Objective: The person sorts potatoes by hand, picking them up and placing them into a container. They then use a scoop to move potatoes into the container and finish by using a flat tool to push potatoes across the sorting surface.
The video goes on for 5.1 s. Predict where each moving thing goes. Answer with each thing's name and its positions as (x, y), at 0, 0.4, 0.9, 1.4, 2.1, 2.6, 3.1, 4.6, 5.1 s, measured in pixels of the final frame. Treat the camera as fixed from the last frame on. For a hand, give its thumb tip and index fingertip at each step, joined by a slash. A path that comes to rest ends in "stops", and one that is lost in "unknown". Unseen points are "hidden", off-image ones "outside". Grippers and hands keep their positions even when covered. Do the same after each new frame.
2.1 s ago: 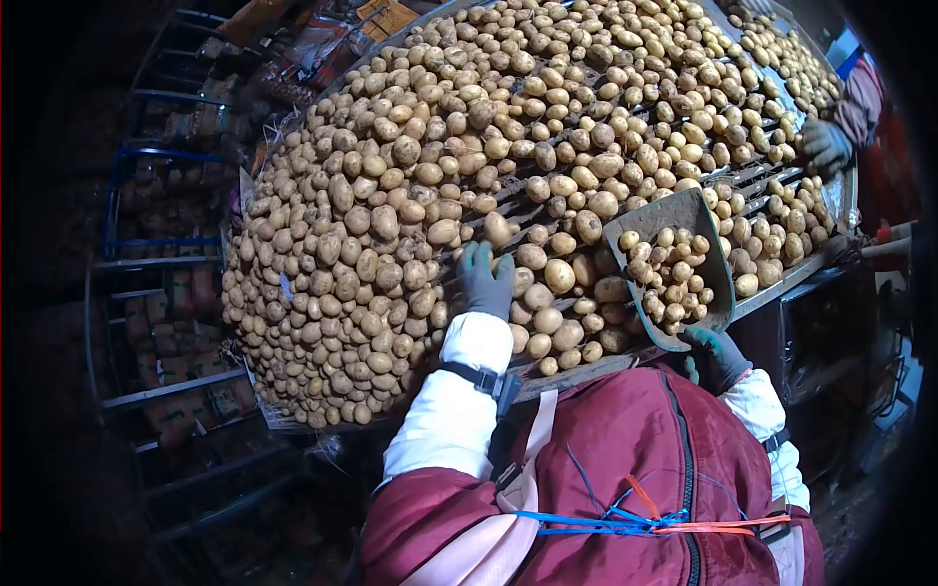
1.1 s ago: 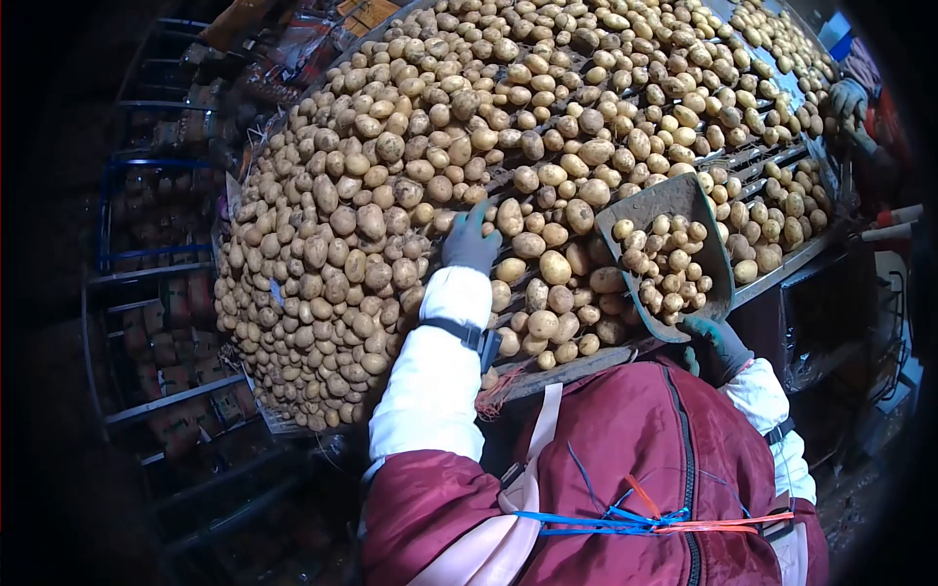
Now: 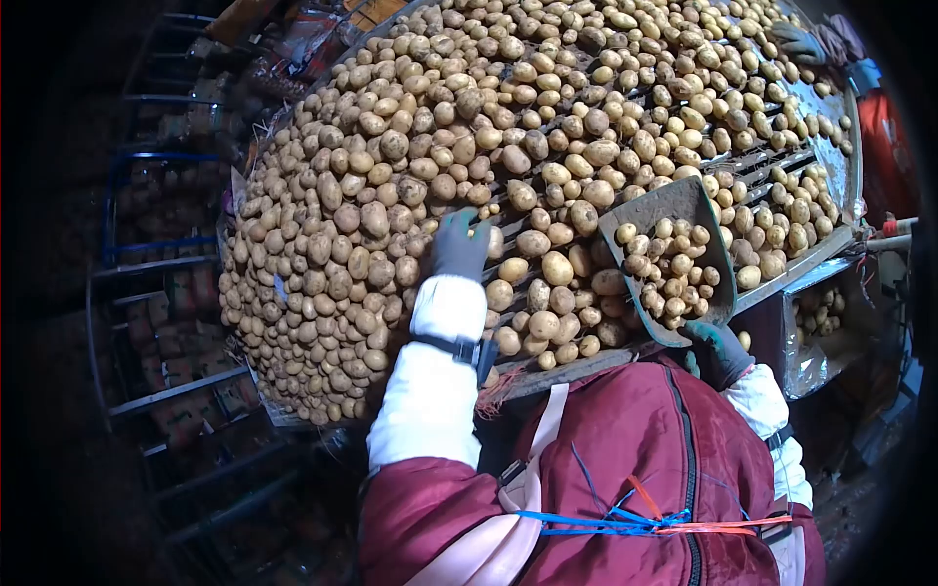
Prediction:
green plastic scoop: (670, 259) (671, 258) (687, 264) (691, 253) (811, 308) (885, 407) (890, 384) (739, 276) (480, 354)
bunch of small potatoes: (667, 268) (669, 270) (683, 274) (698, 273) (808, 307) (884, 406) hidden hidden hidden
left hand: (490, 224)/(477, 216) (502, 211)/(501, 195) (663, 243)/(668, 222) (685, 275)/(704, 258) (705, 197)/(699, 182) (749, 239)/(737, 223) (749, 235)/(738, 233) (506, 291)/(498, 274) (472, 392)/(469, 379)
right hand: (689, 324)/(683, 338) (690, 325)/(685, 339) (695, 329)/(690, 346) (694, 327)/(685, 354) (789, 369)/(772, 385) (869, 411)/(859, 410) (872, 381)/(871, 384) (755, 359)/(758, 349) (573, 402)/(565, 380)

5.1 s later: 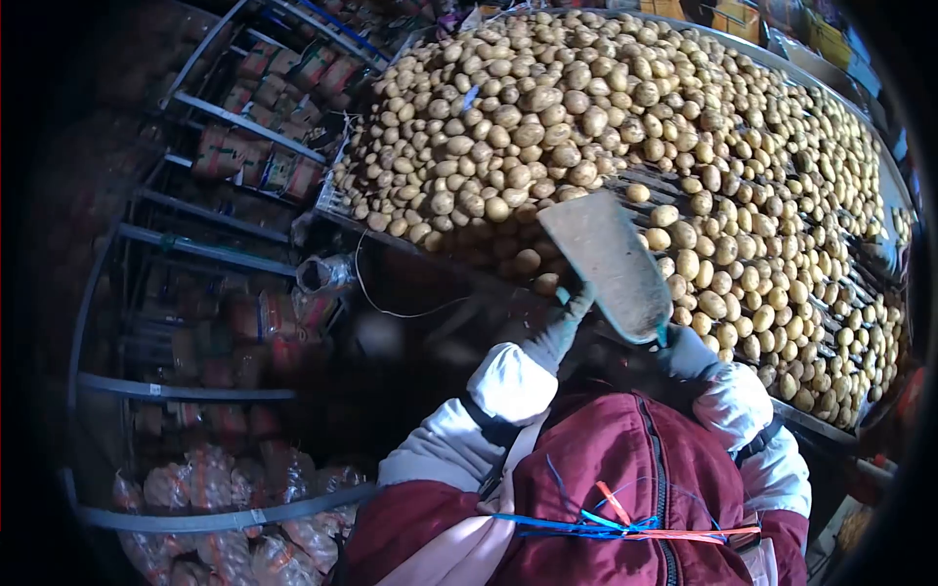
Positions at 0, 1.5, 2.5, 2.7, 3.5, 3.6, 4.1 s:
green plastic scoop: (608, 264) (431, 231) (451, 223) (492, 194) (541, 194) (564, 190) (660, 179)
left hand: (576, 287)/(573, 280) (414, 209)/(405, 209) (444, 185)/(446, 195) (477, 164)/(464, 171) (540, 145)/(552, 152) (559, 136)/(570, 146) (658, 123)/(663, 138)
right hand: (644, 357)/(644, 340) (466, 274)/(465, 274) (487, 274)/(494, 276) (513, 260)/(515, 262) (591, 248)/(591, 251) (606, 243)/(603, 244) (689, 240)/(689, 251)

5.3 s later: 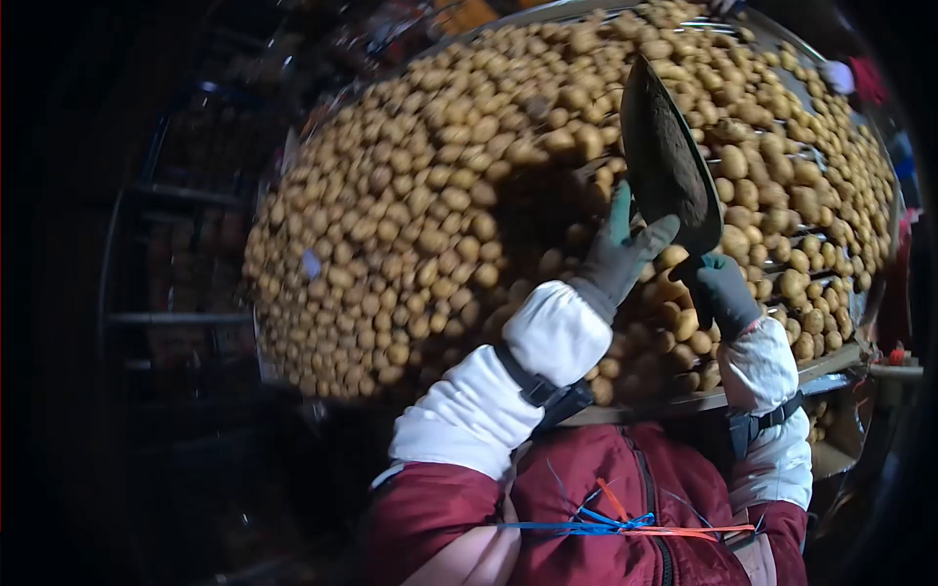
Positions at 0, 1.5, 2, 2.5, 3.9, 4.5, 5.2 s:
green plastic scoop: (670, 158) (479, 403) (473, 385) (422, 404) (394, 379) (553, 240) (695, 123)
left hand: (654, 226)/(623, 186) (443, 419)/(448, 412) (436, 423)/(440, 419) (447, 441)/(453, 439) (360, 355)/(373, 345) (532, 198)/(532, 195) (638, 169)/(633, 144)
right hand: (695, 273)/(686, 275) (522, 404)/(533, 395) (523, 420)/(538, 413) (464, 397)/(474, 388) (443, 410)/(446, 401) (594, 312)/(595, 314) (709, 237)/(709, 237)

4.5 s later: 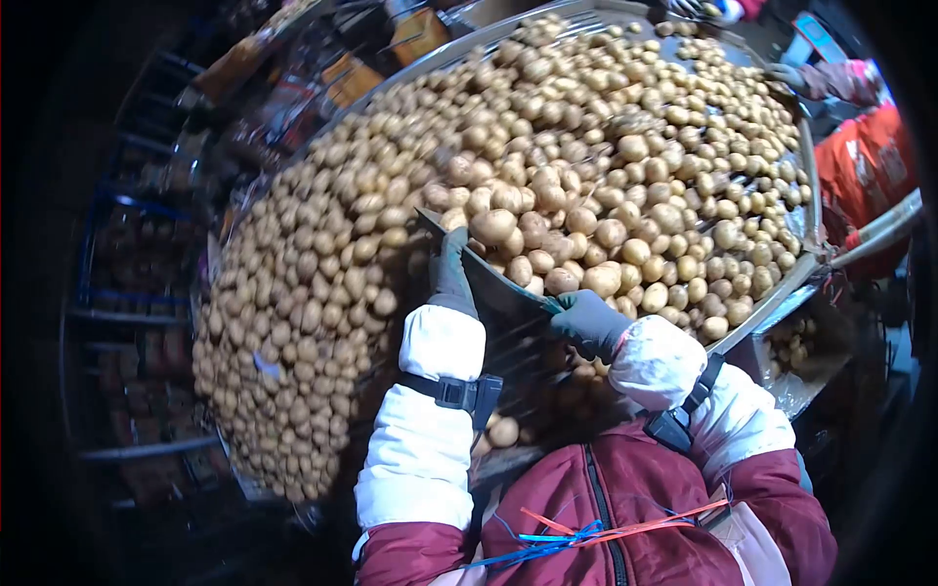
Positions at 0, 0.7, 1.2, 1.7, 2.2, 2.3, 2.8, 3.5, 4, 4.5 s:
green plastic scoop: (491, 275) (592, 121) (434, 429) (375, 440) (394, 298) (422, 243) (529, 110) (440, 347) (369, 487) (330, 455)
left hand: (459, 242)/(457, 241) (552, 182)/(540, 161) (408, 438)/(426, 418) (358, 443)/(370, 429) (367, 274)/(382, 268) (397, 210)/(410, 211) (513, 77)/(498, 81) (439, 374)/(438, 350) (344, 502)/(372, 487) (296, 448)/(315, 435)
right hand: (553, 330)/(554, 331) (638, 218)/(637, 219) (523, 446)/(523, 432) (439, 451)/(437, 435) (460, 309)/(462, 304) (482, 265)/(483, 264) (566, 174)/(564, 174) (530, 378)/(529, 363) (431, 468)/(431, 461) (375, 468)/(375, 459)

